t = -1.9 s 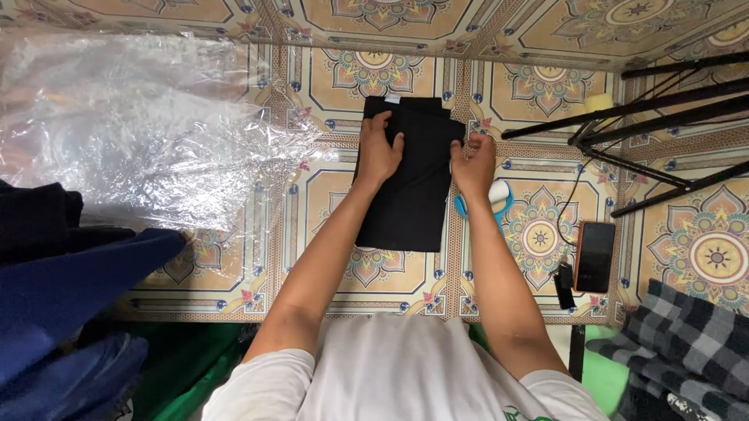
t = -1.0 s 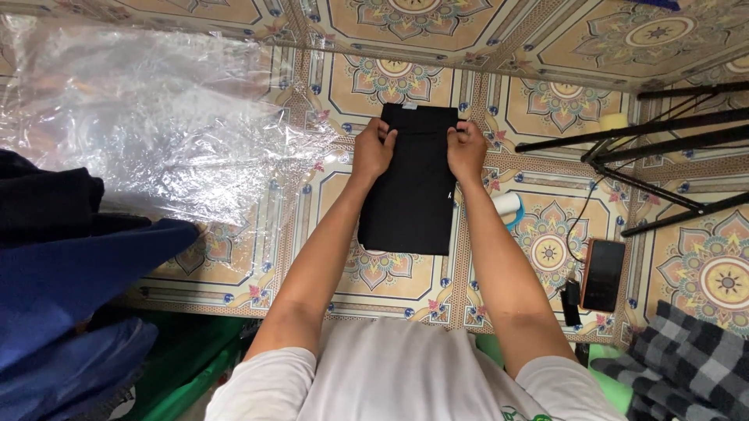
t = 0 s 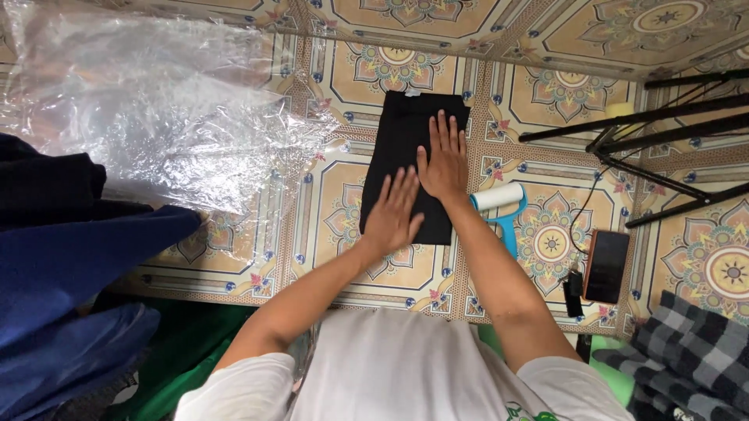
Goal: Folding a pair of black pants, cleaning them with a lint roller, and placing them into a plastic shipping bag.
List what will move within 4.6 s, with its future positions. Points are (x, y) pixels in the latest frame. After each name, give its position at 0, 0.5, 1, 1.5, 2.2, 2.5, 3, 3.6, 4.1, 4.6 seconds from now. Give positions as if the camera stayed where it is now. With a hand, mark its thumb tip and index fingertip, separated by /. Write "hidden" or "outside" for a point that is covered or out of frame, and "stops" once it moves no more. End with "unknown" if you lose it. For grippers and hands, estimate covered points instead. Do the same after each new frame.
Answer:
blue lint roller: (502, 214) (502, 214) (502, 214) (502, 214) (502, 214) (502, 214) (502, 214) (505, 211) (438, 211) (433, 237)
left hand: (424, 214)/(418, 178) (412, 220)/(416, 198) (387, 202)/(378, 204) (385, 217)/(388, 205) (402, 189)/(397, 156) (403, 187)/(397, 152) (402, 173)/(398, 136) (401, 171)/(398, 135) (389, 208)/(390, 174) (380, 233)/(383, 209)
right hand: (420, 146)/(431, 118) (420, 150)/(432, 121) (427, 200)/(433, 175) (422, 219)/(428, 194) (422, 207)/(430, 182) (421, 208)/(429, 182) (422, 207)/(429, 181) (503, 229)/(527, 216) (452, 238)/(454, 223) (456, 263)/(451, 243)

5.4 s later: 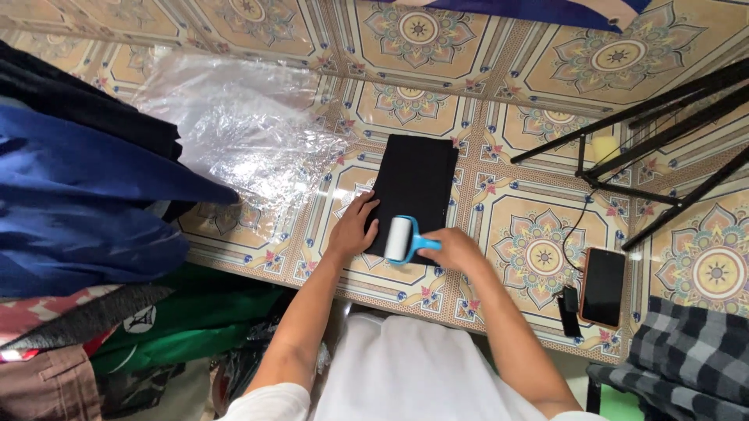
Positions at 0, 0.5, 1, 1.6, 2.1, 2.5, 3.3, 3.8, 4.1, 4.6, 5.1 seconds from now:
blue lint roller: (411, 241) (437, 247) (424, 247) (422, 247) (407, 228) (444, 237) (432, 226) (415, 213) (432, 206) (422, 200) (404, 190)
right hand: (421, 255)/(420, 240) (448, 262)/(446, 250) (437, 258)/(433, 248) (432, 258)/(430, 247) (416, 240)/(416, 229) (459, 243)/(458, 235) (448, 229)/(444, 224) (431, 217)/(427, 212) (447, 212)/(446, 208) (437, 210)/(437, 206) (414, 205)/(415, 202)

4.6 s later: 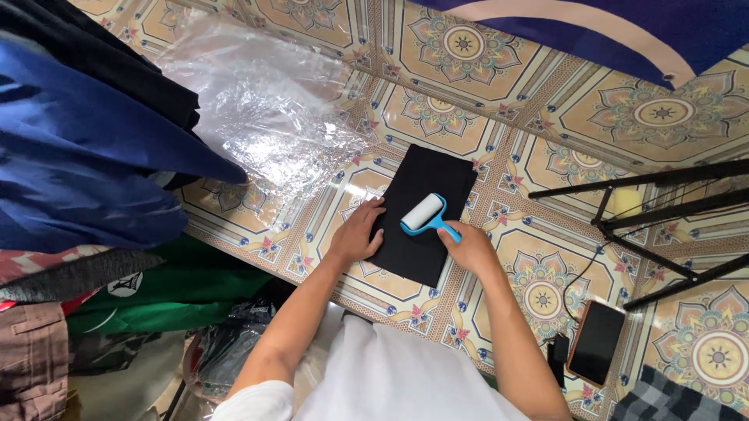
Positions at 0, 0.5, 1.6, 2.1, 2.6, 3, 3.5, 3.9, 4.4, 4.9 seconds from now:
blue lint roller: (429, 218) (414, 204) (422, 217) (407, 187) (415, 217) (421, 178) (418, 181) (419, 187) (412, 216) (451, 189)
right hand: (443, 231)/(444, 226) (421, 222)/(422, 218) (429, 227)/(435, 231) (413, 200)/(416, 200) (419, 229)/(422, 239) (415, 192)/(423, 200) (410, 191)/(418, 203) (411, 201)/(424, 209) (401, 231)/(416, 238) (430, 199)/(450, 206)

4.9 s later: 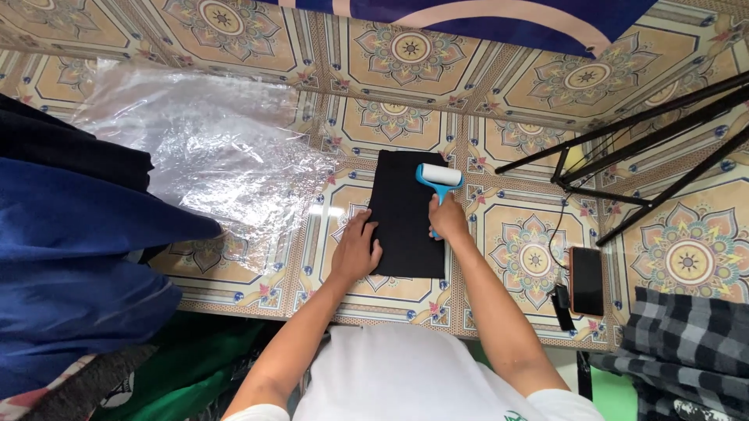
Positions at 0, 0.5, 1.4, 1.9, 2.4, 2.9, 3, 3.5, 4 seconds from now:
black pants: (408, 214) (408, 214) (408, 210) (407, 238) (410, 225) (414, 225) (405, 221) stops
blue lint roller: (440, 185) (480, 203) (497, 213) stops
left hand: (377, 241)/(375, 227) (384, 249)/(385, 233) (391, 262)/(388, 259) (392, 251)/(391, 255) (386, 207)/(387, 203) (393, 209)/(399, 191) (410, 224)/(418, 202) (403, 224)/(401, 193) (413, 225)/(412, 196)
right hand: (426, 199)/(441, 200) (468, 220)/(472, 225) (400, 274)/(406, 252) (439, 270)/(432, 258) (451, 207)/(445, 200) (442, 207)/(441, 195) (421, 212)/(417, 201) (409, 219)/(414, 194) (410, 221)/(418, 194)

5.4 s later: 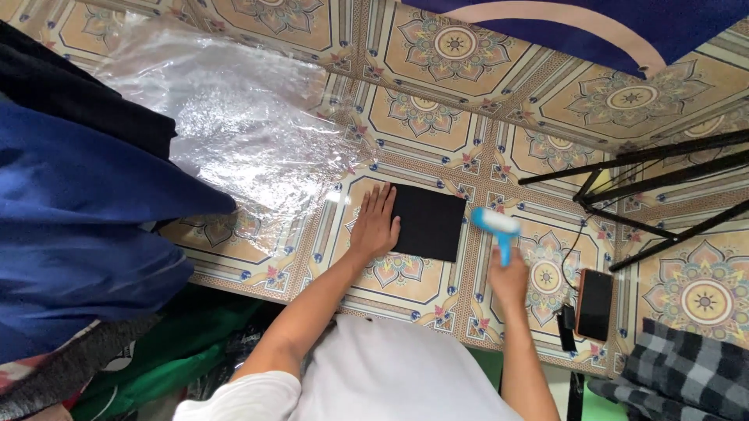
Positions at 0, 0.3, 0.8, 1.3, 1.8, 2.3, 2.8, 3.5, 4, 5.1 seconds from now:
blue lint roller: (500, 230) (446, 234) (444, 244) (436, 226) (426, 204) (423, 229) (420, 235) (445, 206) (518, 223) (516, 227)
left hand: (399, 217)/(396, 189) (398, 223)/(395, 189) (396, 222)/(395, 189) (393, 227)/(395, 190) (388, 226)/(398, 190) (388, 225)/(397, 191) (389, 223)/(392, 187) (399, 226)/(396, 187) (401, 229)/(398, 188) (369, 199)/(378, 191)
right hand: (489, 252)/(490, 257) (439, 252)/(450, 254) (442, 257)/(451, 268) (433, 238)/(446, 248) (423, 221)/(439, 223) (420, 247)/(432, 252) (413, 254)/(426, 259) (444, 225)/(443, 232) (501, 240)/(531, 233) (402, 214)/(409, 192)

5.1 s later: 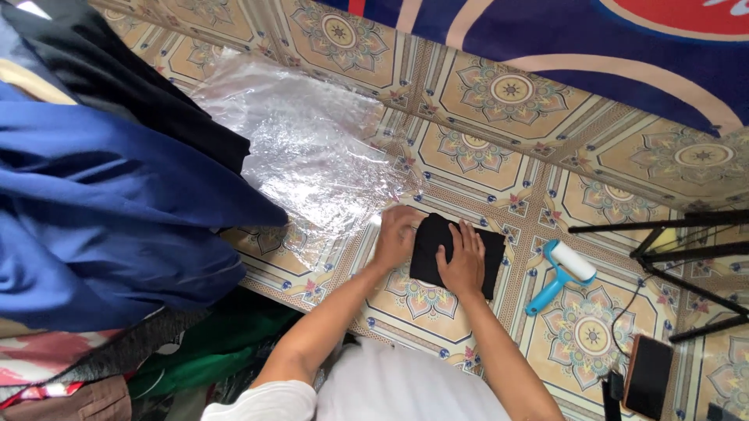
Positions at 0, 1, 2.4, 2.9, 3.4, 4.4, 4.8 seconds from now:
clear plastic bag: (314, 164) (315, 167) (374, 210) (375, 209) (374, 212) (372, 216) (340, 201)
left hand: (410, 227)/(420, 220) (341, 178)/(343, 174) (410, 266)/(415, 265) (410, 268)/(415, 267) (410, 269)/(417, 269) (411, 267)/(412, 263) (403, 251)/(403, 248)
right hand: (441, 246)/(450, 225) (443, 247)/(451, 226) (455, 263)/(465, 243) (455, 265)/(464, 245) (454, 270)/(466, 249) (457, 277)/(469, 258) (458, 278)/(469, 258)

